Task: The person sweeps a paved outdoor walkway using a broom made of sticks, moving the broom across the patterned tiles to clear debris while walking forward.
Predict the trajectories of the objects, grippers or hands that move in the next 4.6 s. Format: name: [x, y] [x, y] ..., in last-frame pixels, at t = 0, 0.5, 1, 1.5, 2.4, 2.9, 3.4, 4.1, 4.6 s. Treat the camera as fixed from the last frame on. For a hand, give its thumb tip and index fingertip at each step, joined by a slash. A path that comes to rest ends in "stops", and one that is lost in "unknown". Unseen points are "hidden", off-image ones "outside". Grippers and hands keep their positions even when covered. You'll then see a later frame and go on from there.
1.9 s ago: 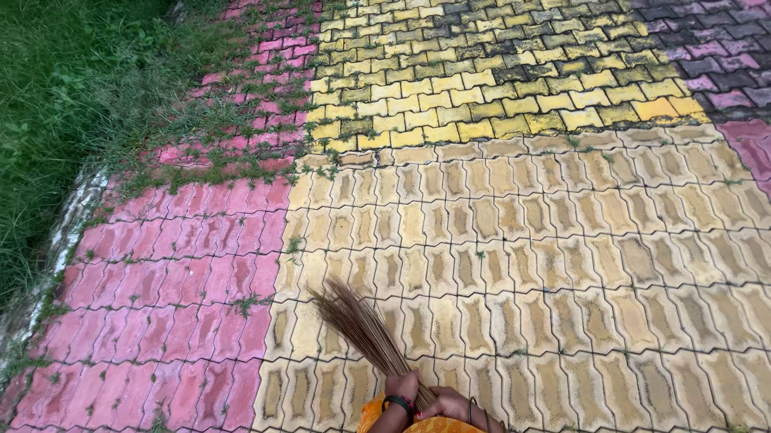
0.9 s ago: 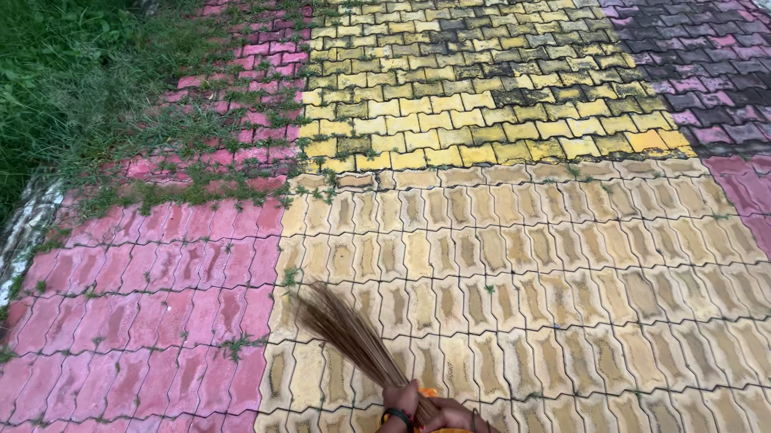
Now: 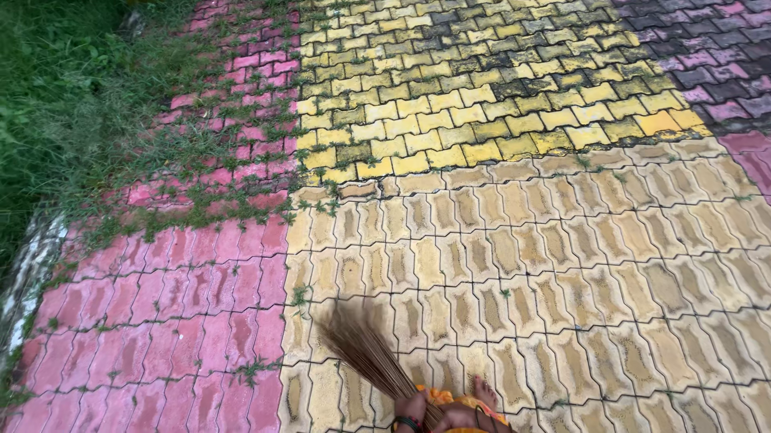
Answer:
brown stick broom: [376, 363] [426, 306] [403, 346] [441, 287] [407, 296] [422, 315] [379, 319] [384, 322] [418, 294]
left hand: [426, 385]/[420, 394] [464, 350]/[455, 356] [448, 375]/[441, 383] [476, 334]/[464, 335] [450, 331]/[443, 340] [457, 343]/[448, 343] [425, 340]/[421, 353] [430, 341]/[426, 352] [449, 329]/[442, 336]
right hand: [432, 430]/[432, 416] [456, 401]/[449, 381] [443, 422]/[446, 416] [470, 384]/[468, 359] [460, 385]/[453, 362] [446, 378]/[445, 371] [439, 389]/[430, 373] [434, 379]/[433, 376] [445, 371]/[440, 355]

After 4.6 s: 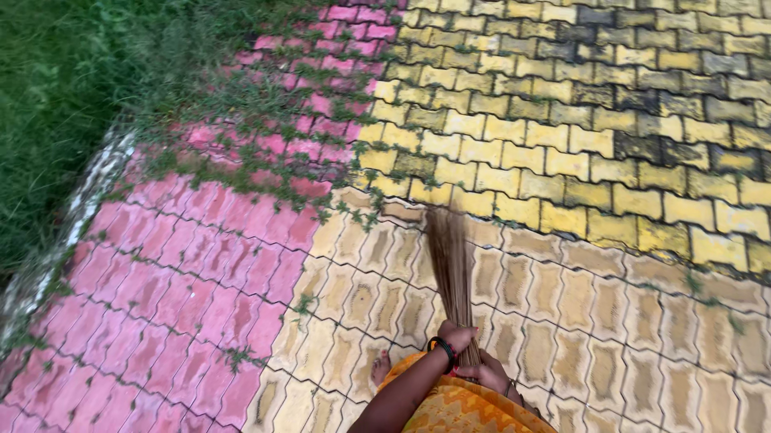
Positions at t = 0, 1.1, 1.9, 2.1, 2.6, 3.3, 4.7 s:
brown stick broom: [454, 283] [388, 318] [371, 297] [350, 364] [296, 348] [318, 356] [469, 235]
left hand: [474, 328]/[464, 332] [434, 327]/[426, 333] [412, 314]/[409, 323] [391, 341]/[393, 350] [353, 328]/[358, 335] [373, 333]/[380, 343] [481, 273]/[473, 276]
right hand: [456, 367]/[456, 349] [441, 371]/[435, 356] [418, 361]/[409, 342] [411, 380]/[413, 370] [396, 356]/[377, 346] [410, 357]/[393, 350] [452, 307]/[465, 297]

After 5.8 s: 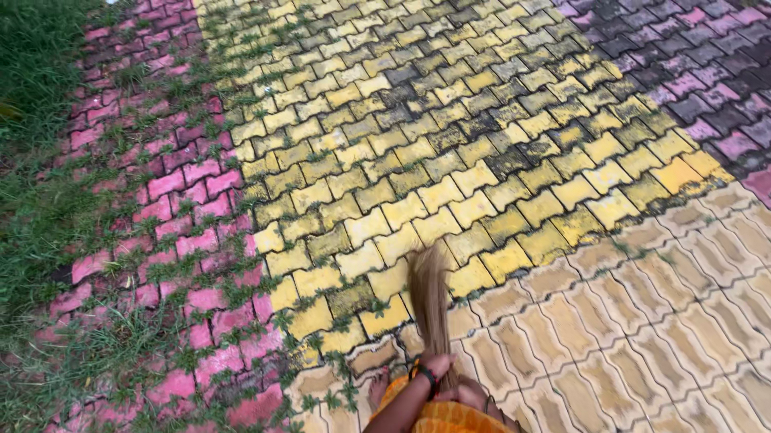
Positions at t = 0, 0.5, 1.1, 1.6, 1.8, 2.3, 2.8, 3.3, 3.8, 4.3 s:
brown stick broom: [432, 316] [374, 316] [383, 328] [383, 273] [418, 290] [331, 305] [394, 318] [337, 280] [383, 301] [378, 254]
left hand: [456, 350]/[446, 355] [418, 338]/[412, 349] [425, 346]/[420, 353] [417, 312]/[405, 318] [434, 321]/[424, 330] [383, 334]/[379, 344] [427, 340]/[420, 345] [387, 294]/[382, 300] [409, 328]/[405, 337] [411, 295]/[408, 299]
right hand: [436, 392]/[435, 374] [430, 396]/[426, 373] [418, 381]/[421, 359] [418, 368]/[424, 339] [416, 367]/[422, 348] [398, 390]/[393, 360] [411, 383]/[412, 368] [406, 343]/[393, 313] [388, 374]/[386, 366] [407, 346]/[419, 313]

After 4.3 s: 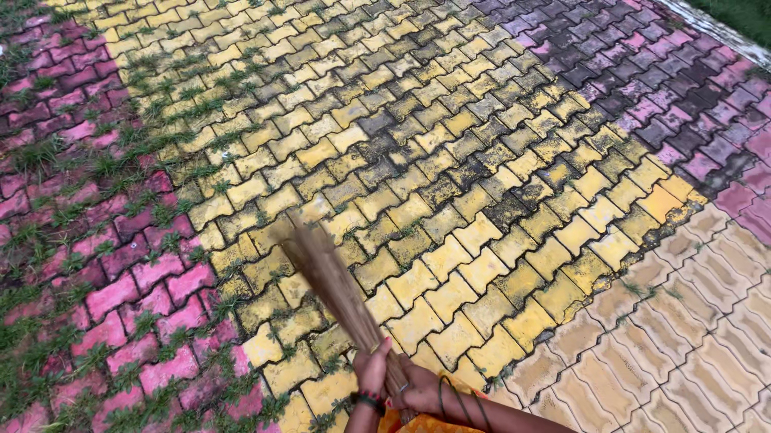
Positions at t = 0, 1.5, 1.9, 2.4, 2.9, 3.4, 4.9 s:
brown stick broom: [343, 303] [296, 380] [343, 312] [309, 350] [363, 311] [294, 353] [355, 292]
left hand: [386, 341]/[383, 345] [344, 376]/[345, 383] [372, 341]/[364, 345] [360, 356]/[356, 366] [384, 333]/[377, 339] [350, 353]/[348, 367] [378, 311]/[372, 315]
right hand: [393, 405]/[399, 361] [364, 418]/[355, 403] [366, 391]/[371, 358] [373, 395]/[372, 368] [376, 377]/[378, 358] [365, 392]/[360, 364] [363, 348]/[362, 336]

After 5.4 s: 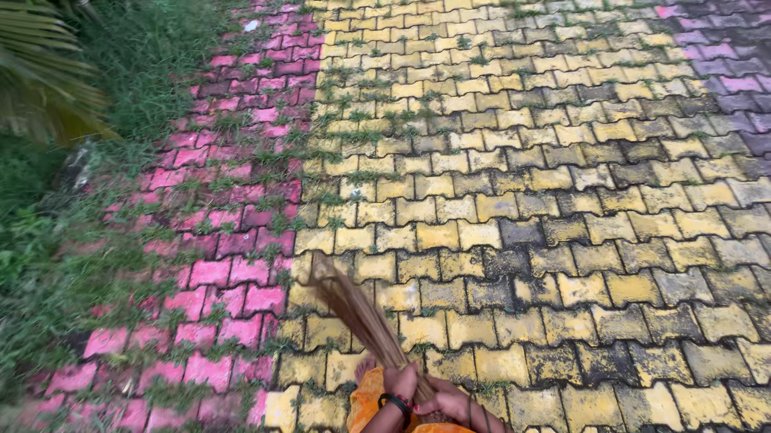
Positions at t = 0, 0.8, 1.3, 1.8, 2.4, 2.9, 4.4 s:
brown stick broom: [369, 328] [361, 345] [418, 304] [376, 346] [443, 292] [355, 312] [443, 285]
left hand: [416, 361]/[409, 367] [417, 360]/[410, 368] [447, 352]/[438, 352] [431, 367]/[424, 370] [462, 333]/[452, 337] [403, 334]/[399, 342] [468, 329]/[456, 327]
right hand: [417, 410]/[414, 383] [406, 404]/[403, 375] [423, 382]/[427, 355] [420, 392]/[422, 368] [438, 375]/[444, 353] [408, 375]/[405, 354] [443, 360]/[448, 332]

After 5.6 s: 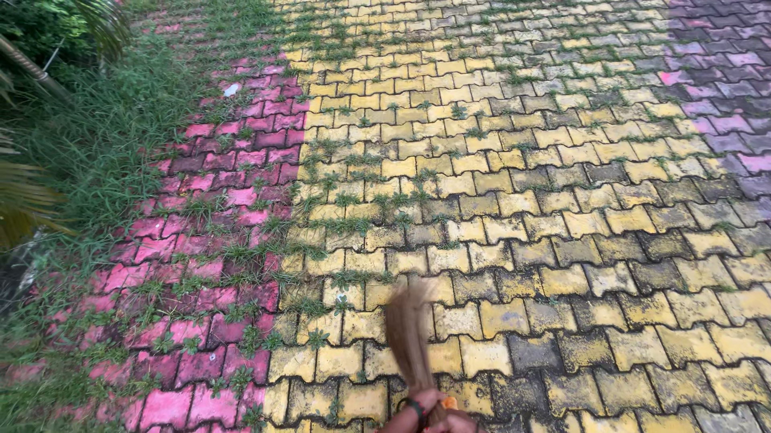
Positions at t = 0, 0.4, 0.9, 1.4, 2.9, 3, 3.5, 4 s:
brown stick broom: [413, 355] [367, 329] [456, 333] [391, 340] [439, 326] [428, 340] [350, 294] [412, 327]
left hand: [448, 388]/[439, 389] [410, 369]/[400, 377] [474, 379]/[458, 377] [430, 382]/[414, 384] [463, 363]/[449, 363] [456, 366]/[444, 370] [402, 339]/[393, 342] [443, 362]/[435, 364]
right hand: [426, 429]/[423, 402] [408, 423]/[409, 392] [443, 413]/[448, 385] [421, 422]/[428, 387] [434, 407]/[442, 372] [426, 407]/[435, 373] [405, 403]/[407, 355] [419, 396]/[421, 375]

